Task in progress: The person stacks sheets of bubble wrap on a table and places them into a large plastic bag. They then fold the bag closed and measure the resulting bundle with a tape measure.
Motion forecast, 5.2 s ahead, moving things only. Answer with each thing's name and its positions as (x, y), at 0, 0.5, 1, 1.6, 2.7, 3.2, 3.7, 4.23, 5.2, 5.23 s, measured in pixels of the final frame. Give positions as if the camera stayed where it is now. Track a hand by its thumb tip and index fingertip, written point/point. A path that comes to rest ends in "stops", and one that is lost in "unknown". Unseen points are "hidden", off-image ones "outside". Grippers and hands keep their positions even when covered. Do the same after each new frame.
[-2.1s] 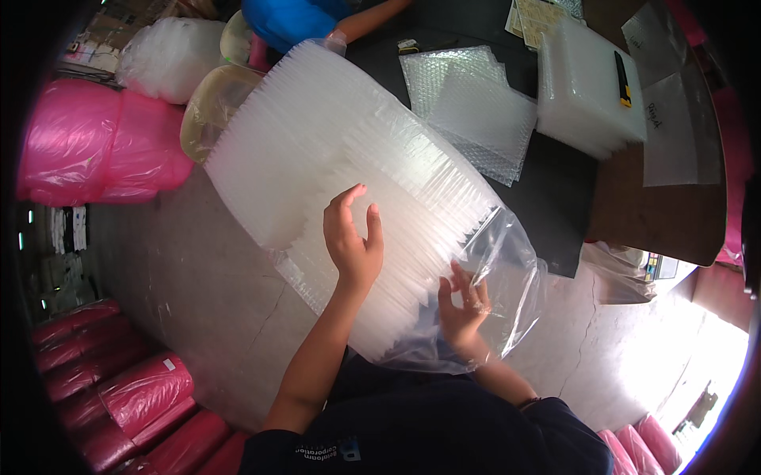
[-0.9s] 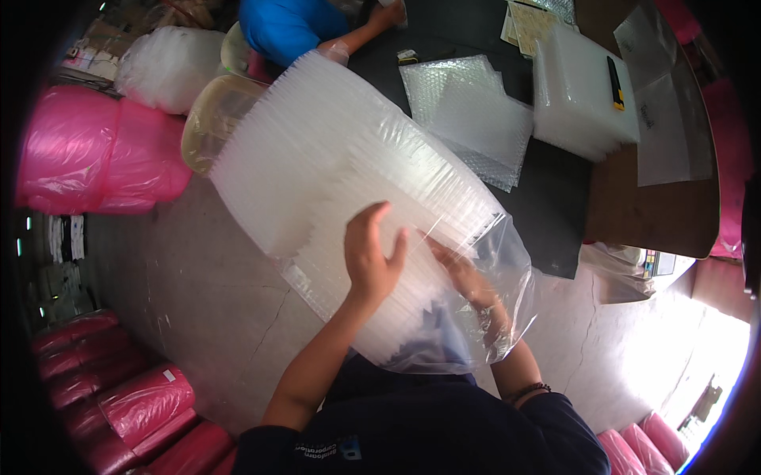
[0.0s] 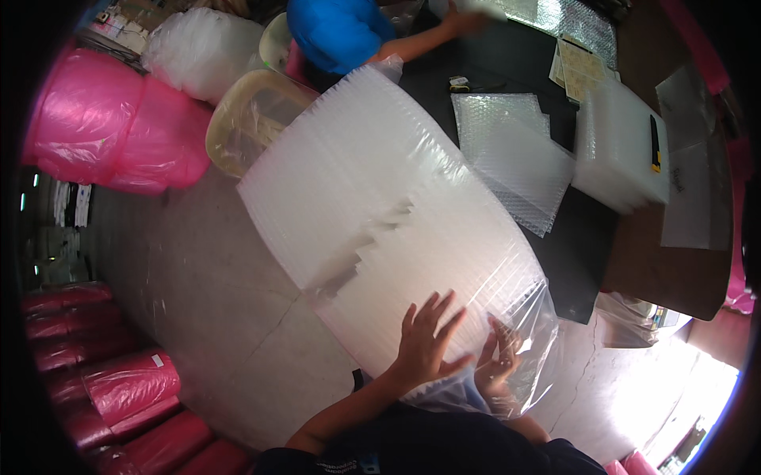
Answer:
large clear plastic bag of bubble wrap sheets: (392, 237) (385, 226) (406, 309) (276, 253) (378, 333) (415, 354) (435, 357) (434, 353) (441, 343) (440, 344)
left hand: (474, 357)/(464, 309) (494, 355)/(491, 347) (125, 252)/(145, 242) (121, 281)/(137, 268) (281, 297)/(278, 279) (339, 354)/(340, 324) (384, 404)/(399, 368) (389, 391)/(429, 364) (408, 329)/(414, 319) (412, 328)/(418, 320)
right hand: (485, 335)/(490, 321) (488, 332)/(513, 299) (586, 304)/(617, 274) (410, 319)/(407, 233) (359, 457)/(354, 446) outside/(334, 472) outside outside outside outside/(405, 474)

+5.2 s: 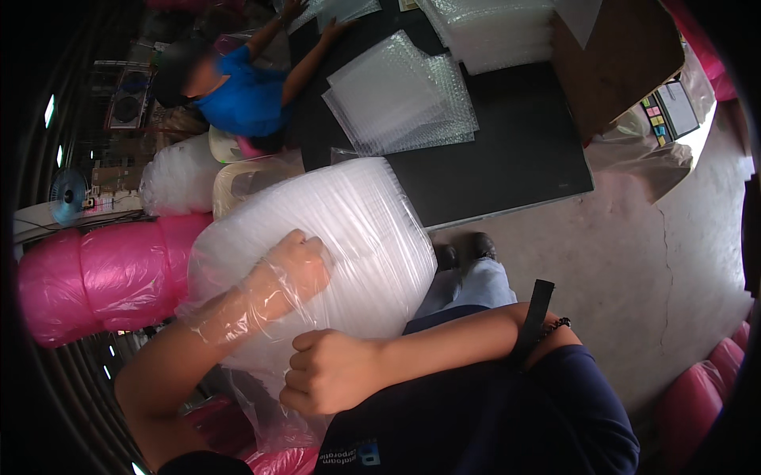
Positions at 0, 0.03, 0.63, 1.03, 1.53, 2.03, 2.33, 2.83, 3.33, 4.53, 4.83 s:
large clear plastic bag of bubble wrap sheets: (315, 273) (312, 274) (259, 313) (263, 317) (265, 311) (266, 306) (273, 306) (283, 310) (285, 308) (292, 283) (314, 274)
left hand: (309, 276)/(315, 267) (310, 274)/(315, 266) (257, 323)/(260, 298) (260, 324)/(251, 309) (287, 362)/(243, 331) (283, 375)/(240, 335) (323, 337)/(307, 302) (300, 319)/(288, 300) (303, 322)/(303, 306) (291, 344)/(248, 294) (220, 302)/(229, 272)
right hand: (304, 400)/(308, 389) (303, 397)/(308, 386) (350, 281)/(356, 268) (367, 285)/(371, 279) (337, 233)/(348, 225) (356, 228)/(361, 226) (336, 239)/(340, 235) (345, 249)/(350, 236) (364, 230)/(364, 233) (358, 187)/(352, 184) (340, 192)/(340, 192)

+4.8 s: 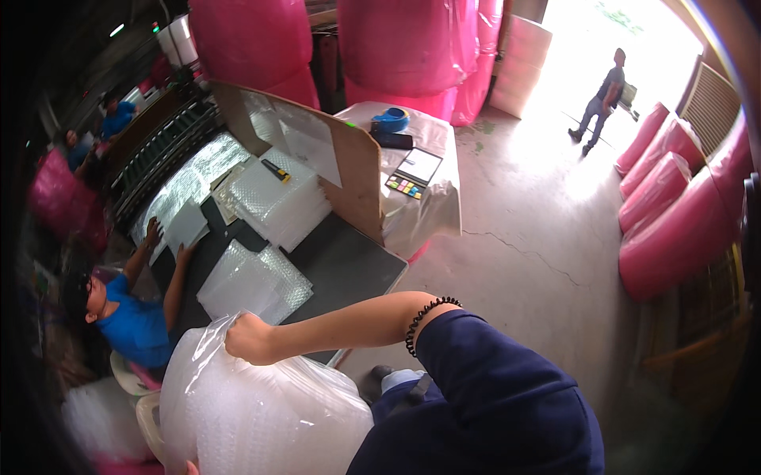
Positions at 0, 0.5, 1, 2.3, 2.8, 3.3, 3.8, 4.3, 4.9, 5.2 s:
large clear plastic bag of bubble wrap sheets: (262, 410) (258, 404) (252, 418) (221, 447) (224, 452) (228, 456) (240, 453) (246, 456) (261, 442) (266, 430)
left hand: (201, 454)/(197, 438) (220, 452)/(218, 422) (240, 438)/(243, 407) (217, 474)/(209, 453) (214, 454)/(211, 450) (214, 450)/(209, 445) (226, 437)/(217, 428) (223, 439)/(221, 437) (219, 443)/(219, 446) (204, 442)/(203, 443)
right hand: (250, 348)/(250, 348) (248, 354)/(250, 350) (257, 347)/(258, 345) outside/(231, 446) (240, 474)/(226, 444) outside/(224, 448) outside/(231, 456) (250, 474)/(241, 451) (239, 463)/(246, 444) (215, 458)/(230, 444)

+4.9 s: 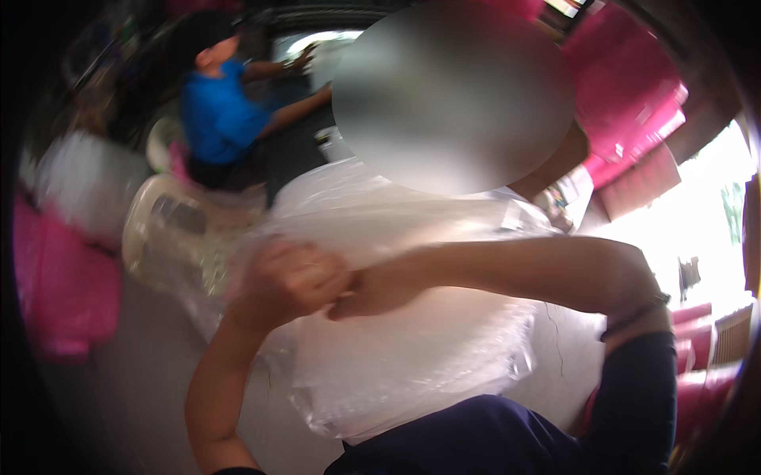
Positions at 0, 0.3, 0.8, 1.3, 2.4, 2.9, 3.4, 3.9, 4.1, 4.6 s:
large clear plastic bag of bubble wrap sheets: (398, 303) (392, 291) (395, 299) (384, 308) (389, 272) (392, 299) (391, 276) (411, 266) (376, 265) (341, 177)
left hand: (332, 276)/(328, 279) (306, 263)/(309, 263) (321, 258)/(329, 250) (316, 373)/(303, 368) (426, 350)/(405, 262) (434, 343)/(412, 265) (353, 275)/(364, 265) (315, 332)/(283, 294) (310, 385)/(280, 356) (167, 98)/(201, 99)
right hand: (331, 316)/(331, 298) (301, 293)/(317, 285) (337, 330)/(345, 281) (396, 322)/(372, 261) (420, 235)/(400, 226) (374, 259)/(339, 245) (435, 202)/(413, 192) (467, 236)/(456, 214) (519, 223)/(525, 192) (496, 105)/(507, 116)

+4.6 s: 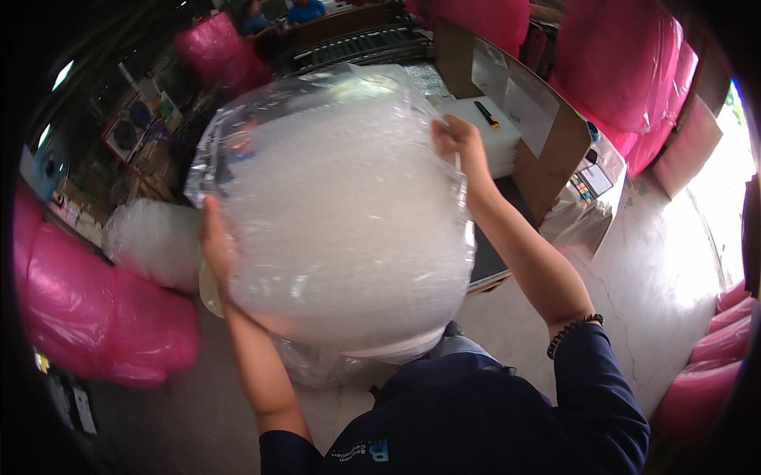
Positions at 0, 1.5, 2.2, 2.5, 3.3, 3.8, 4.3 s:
large clear plastic bag of bubble wrap sheets: (345, 220) (319, 265) (312, 292) (337, 236) stops
bubble wrap sheet: hidden (428, 169) (422, 249) (472, 246) (471, 290) (474, 292) (483, 322)
bubble wrap sheet: hidden hidden hidden (413, 184) (413, 184) (414, 205) (457, 208)
left hand: (208, 197)/(230, 190) (204, 303)/(209, 300) (439, 331)/(432, 332) (481, 225)/(447, 201) (441, 281)/(445, 283) (457, 290)/(445, 282) (438, 293)/(443, 294)
right hand: (431, 135)/(440, 142) (309, 235)/(286, 203) (449, 242)/(451, 229) (459, 222)/(453, 221) (495, 258)/(493, 264) (414, 207)/(404, 202) (442, 260)/(433, 262)

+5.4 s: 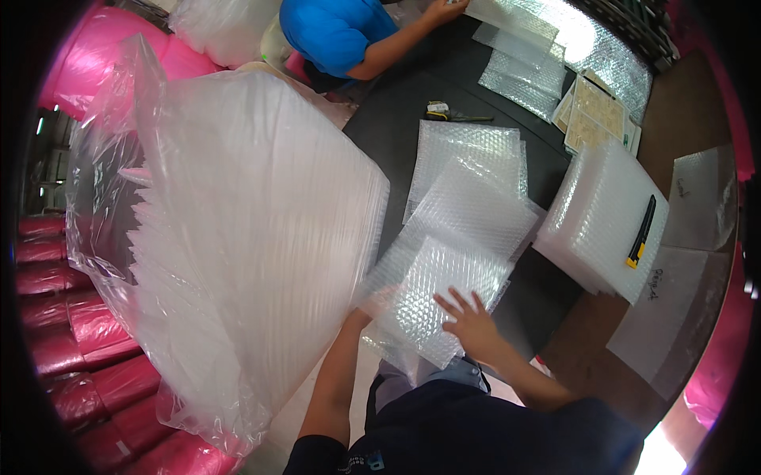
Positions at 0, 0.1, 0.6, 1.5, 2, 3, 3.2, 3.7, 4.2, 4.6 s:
bubble wrap sheet: (476, 214) (476, 214) (441, 202) (432, 309) hidden hidden hidden hidden hidden hidden
bubble wrap sheet: hidden hidden hidden (458, 234) (438, 302) hidden hidden hidden hidden hidden
bubble wrap sheet: hidden hidden hidden (459, 192) (459, 192) (432, 315) (429, 315) (425, 304) hidden hidden
bubble wrap sheet: hidden hidden hidden hidden hidden (455, 154) (455, 154) (447, 189) (433, 310) (431, 314)
bubble wrap sheet: hidden hidden hidden hidden hidden hidden hidden (453, 141) (458, 166) (467, 182)
left hand: (394, 302)/(396, 287) (395, 293)/(401, 287) (405, 310)/(404, 289) (396, 318)/(404, 298) (399, 313)/(398, 301) (390, 304)/(389, 298) (403, 321)/(389, 297) (401, 315)/(402, 305) (397, 315)/(391, 298) (404, 317)/(400, 296)
right hand: (458, 333)/(452, 332) (455, 344)/(448, 335) (446, 213)/(467, 196) (433, 230)/(434, 219) (463, 323)/(458, 312) (472, 301)/(473, 288) (452, 241)/(457, 215) (475, 199)/(478, 174) (479, 209)/(495, 199) (518, 195)/(520, 184)

